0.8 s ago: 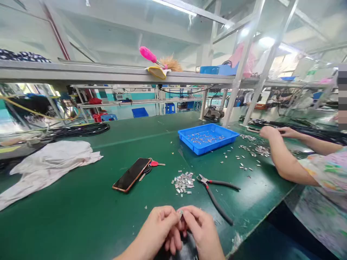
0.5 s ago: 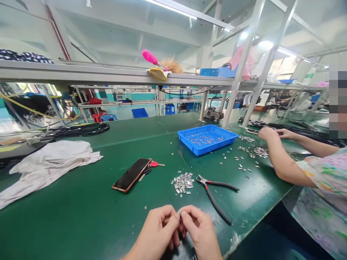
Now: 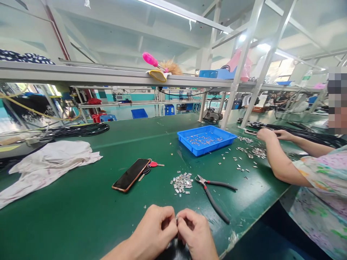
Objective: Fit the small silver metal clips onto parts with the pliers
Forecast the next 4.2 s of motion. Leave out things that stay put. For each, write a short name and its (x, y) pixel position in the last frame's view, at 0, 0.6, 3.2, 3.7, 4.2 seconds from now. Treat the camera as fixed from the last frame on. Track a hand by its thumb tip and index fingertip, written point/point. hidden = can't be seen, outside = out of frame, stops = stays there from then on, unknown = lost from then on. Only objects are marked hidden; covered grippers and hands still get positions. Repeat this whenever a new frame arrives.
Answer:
left hand: (175, 221)/(168, 233) (173, 220)/(168, 230) (189, 152)/(182, 161) (180, 166)/(182, 181) (195, 185)/(192, 220)

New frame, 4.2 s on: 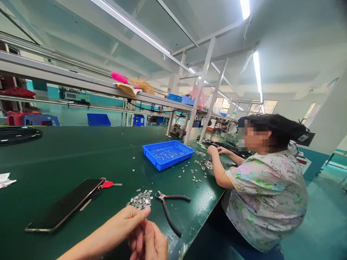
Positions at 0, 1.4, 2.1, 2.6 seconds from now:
red and black handled pliers: (166, 204) (163, 204) (173, 201) (186, 198)
left hand: (153, 205)/(145, 249) (116, 199)/(117, 204) (122, 211)/(126, 210) (138, 201)/(137, 203)
right hand: (148, 221)/(132, 232) (163, 219)/(162, 216) (177, 210)/(178, 214) (187, 208)/(186, 213)

